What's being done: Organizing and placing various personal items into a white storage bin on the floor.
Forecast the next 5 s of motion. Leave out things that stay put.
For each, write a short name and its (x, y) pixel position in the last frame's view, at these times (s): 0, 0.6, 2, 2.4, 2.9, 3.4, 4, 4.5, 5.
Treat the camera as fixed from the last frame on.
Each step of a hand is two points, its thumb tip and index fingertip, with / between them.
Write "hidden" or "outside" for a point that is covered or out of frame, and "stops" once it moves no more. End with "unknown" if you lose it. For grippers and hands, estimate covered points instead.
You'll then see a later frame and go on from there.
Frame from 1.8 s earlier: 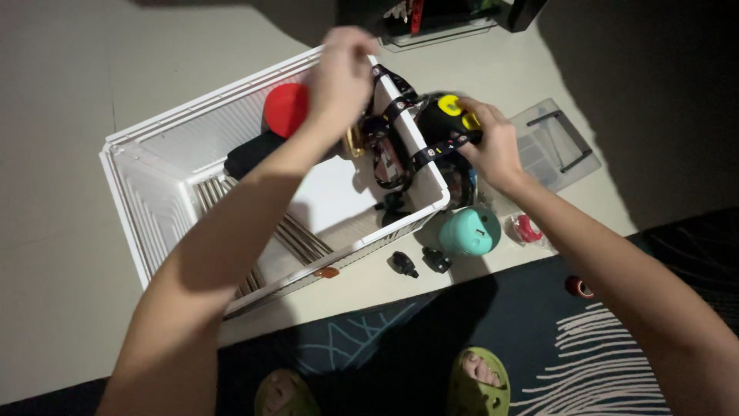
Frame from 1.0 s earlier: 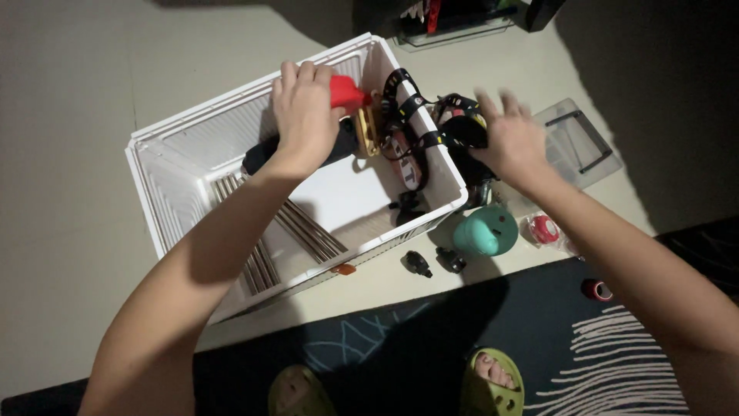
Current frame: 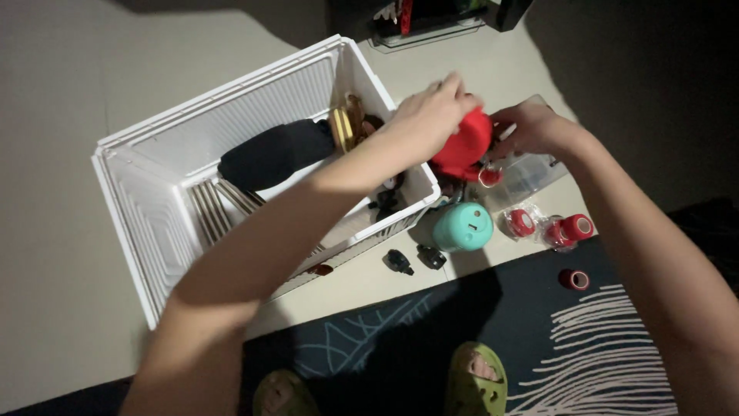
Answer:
red silicone bag: (462, 139) (435, 197) stops
black fabric pouch: (277, 155) (277, 155) (277, 155) (277, 155) (277, 155) (277, 155) (246, 165) (234, 128) (309, 160)
bunch of metal rods: (240, 202) (240, 202) (240, 227) (227, 243) (235, 241) (236, 240) (221, 252) (232, 251) (232, 251)
left hand: (455, 116)/(475, 98) (302, 134)/(294, 116) (278, 249)/(285, 231) (238, 233)/(239, 232) (244, 251)/(238, 214) (230, 248)/(232, 218) (206, 228)/(206, 229) (227, 155)/(191, 123) (497, 207)/(529, 179)
right hand: (496, 145)/(484, 119) (411, 105)/(395, 96) (326, 211)/(320, 198) (248, 263)/(254, 254) (252, 264)/(282, 248) (248, 255)/(252, 256) (273, 184)/(251, 151) (320, 142)/(312, 98) (714, 191)/outside

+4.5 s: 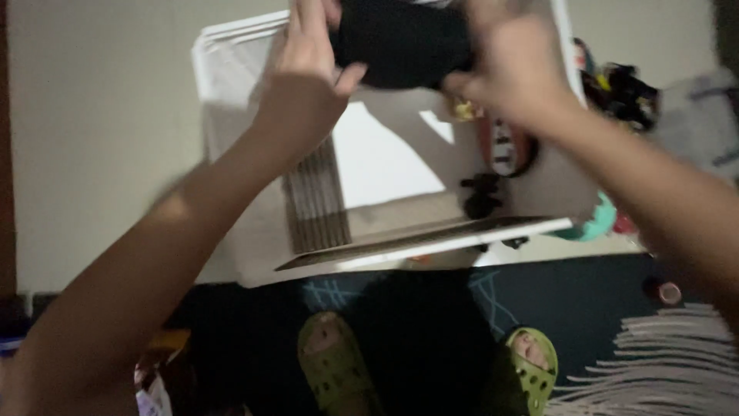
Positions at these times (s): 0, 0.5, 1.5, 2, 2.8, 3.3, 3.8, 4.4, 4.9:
black fabric pouch: (402, 42) (506, 97) outside stops
round red TNT pouch: (506, 143) (506, 143) (450, 171) (459, 137) outside (571, 291) (593, 269) stops
yellow-brown pancake pouch: (464, 107) (464, 107) (433, 130) (501, 160) (728, 262) (597, 348) (616, 325) stops
black caster wheel: hidden hidden (439, 219) (439, 219) hidden hidden (410, 192) (537, 261) (507, 259)
left hand: (358, 76)/(334, 27) (662, 212)/(723, 190) (445, 159)/(412, 117) (446, 104)/(434, 78) (713, 189)/(726, 76) (591, 145)/(609, 129) (410, 200)/(415, 184) (557, 284)/(596, 230) (435, 143)/(443, 134)
right hand: (456, 86)/(467, 30) outside (639, 127)/(646, 79) (514, 135)/(532, 56) outside (596, 295)/(588, 284) (624, 210)/(629, 217) (540, 284)/(529, 281) (509, 280)/(525, 282)

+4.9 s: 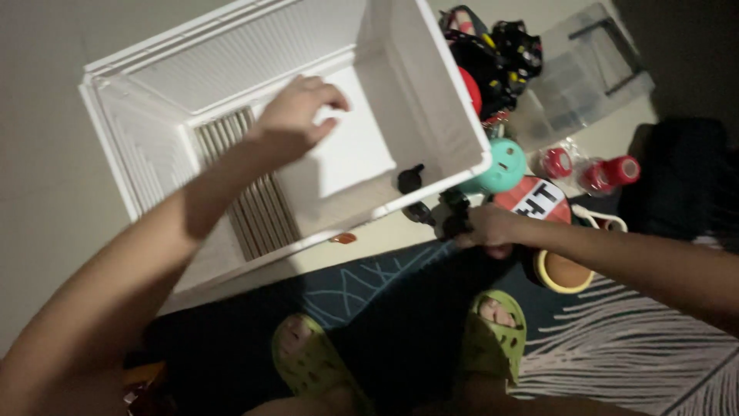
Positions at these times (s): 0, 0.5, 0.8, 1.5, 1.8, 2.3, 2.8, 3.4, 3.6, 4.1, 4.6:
bunch of metal rods: (248, 187) (209, 199) (200, 190) (195, 202) (192, 198) (222, 184) stops
black caster wheel: (456, 224) hidden hidden hidden hidden hidden (440, 212) stops
black caster wheel: (410, 179) (410, 179) (410, 179) (410, 179) (410, 179) (402, 185) (376, 106) (207, 129) (190, 145) (172, 117) (158, 116)
left hand: (335, 123)/(343, 113) (245, 157)/(250, 155) (235, 149)/(238, 144) (225, 157)/(219, 142) (226, 136)/(222, 148) (220, 139)/(224, 120) (371, 132)/(368, 84) (203, 116)/(213, 117) (199, 118)/(201, 129) (204, 134)/(201, 122) (217, 106)/(219, 95)
right hand: (457, 243)/(474, 242) (303, 191)/(291, 188) (278, 238)/(233, 220) (250, 225)/(220, 200) (374, 185)/(381, 173) (377, 189)/(386, 177) (390, 101)/(373, 80) (336, 145)/(320, 133) (279, 147)/(278, 143) (271, 159)/(264, 140) (351, 116)/(336, 120)

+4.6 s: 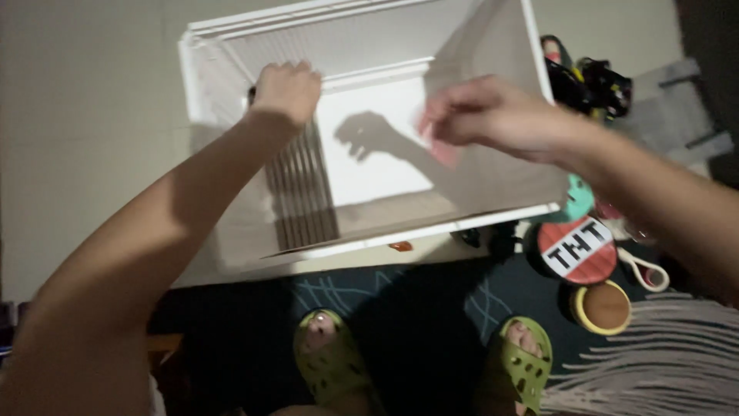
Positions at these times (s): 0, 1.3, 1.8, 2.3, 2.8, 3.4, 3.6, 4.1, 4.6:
black caster wheel: (503, 240) (503, 240) (503, 240) (503, 240) (482, 257) (346, 90) (308, 113) hidden hidden
black caster wheel: (466, 237) (407, 152) (288, 100) stops
black caster wheel: (512, 243) (512, 243) (512, 243) (512, 243) (488, 235) (371, 96) (321, 110) (308, 123) (304, 118)
left hand: (306, 97)/(309, 87) (423, 179)/(436, 148) (296, 104)/(298, 102) (364, 88)/(376, 73) (475, 97)/(492, 105) (362, 104)/(354, 80) (316, 122)/(316, 108) (301, 133)/(298, 122) (285, 166)/(285, 149)
right hand: (452, 139)/(433, 138) (419, 143)/(410, 154) (373, 65)/(361, 73) (524, 268)/(506, 265) (492, 279)/(472, 244) (347, 123)/(346, 99) (313, 134)/(313, 110) (314, 120)/(317, 120) (323, 135)/(325, 118)

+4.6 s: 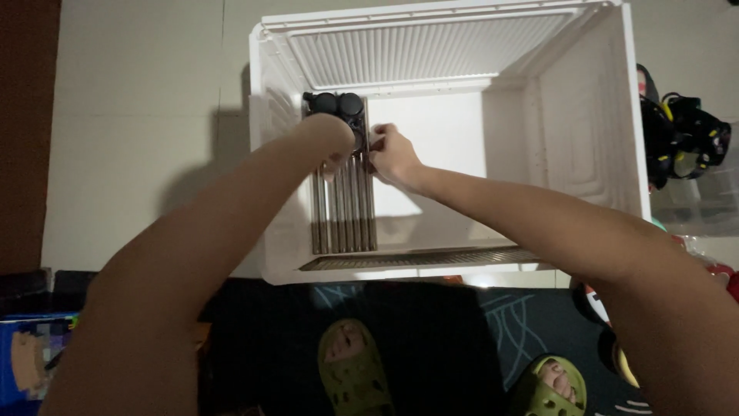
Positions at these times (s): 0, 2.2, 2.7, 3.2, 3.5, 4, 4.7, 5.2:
black caster wheel: (357, 136) (343, 181) hidden hidden hidden hidden hidden hidden
clear plastic box with handle: (702, 196) (627, 116) (423, 127) (437, 121) (409, 107) (402, 115) (397, 105) (397, 105)
teal bottle: (641, 286) (641, 286) (641, 286) (641, 286) (641, 286) (641, 286) (629, 279) outside
left hand: (328, 180)/(329, 161) outside/(480, 19) (370, 110)/(371, 112) (397, 122)/(372, 119) (379, 113)/(355, 105) (358, 82)/(342, 51) (626, 214)/(651, 209) (427, 36)/(441, 19)
right hand: (372, 153)/(375, 134) outside (453, 78)/(457, 59) (471, 100)/(483, 104) (448, 109)/(455, 74) (458, 95)/(459, 88) (604, 304)/(629, 249) outside

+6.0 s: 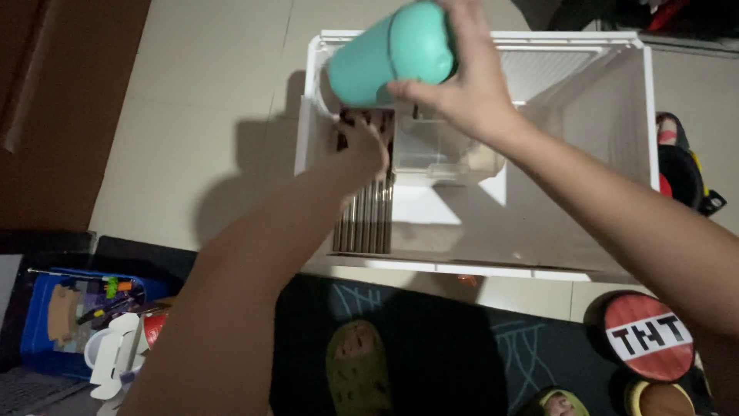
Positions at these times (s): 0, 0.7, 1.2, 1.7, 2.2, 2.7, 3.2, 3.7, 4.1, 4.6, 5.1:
Mickey Mouse bag with strap: (685, 179) (685, 179) (685, 179) (685, 179) (671, 206) (724, 209) outside outside outside (701, 184) outside
teal bottle: (390, 55) (348, 93) (359, 111) stops
left hand: (382, 184)/(386, 130) (381, 224)/(394, 198) (366, 219)/(382, 185) (467, 189)/(437, 164) (650, 180)/(650, 170) (722, 240)/outside outside outside (729, 196)/outside (659, 142)/(660, 136) (735, 117)/(728, 52)
right hand: (394, 87)/outside (356, 124)/(327, 67) (377, 98)/(369, 43) (551, 108)/(545, 93) (697, 213)/(710, 195) outside outside outside outside outside/(730, 181) outside

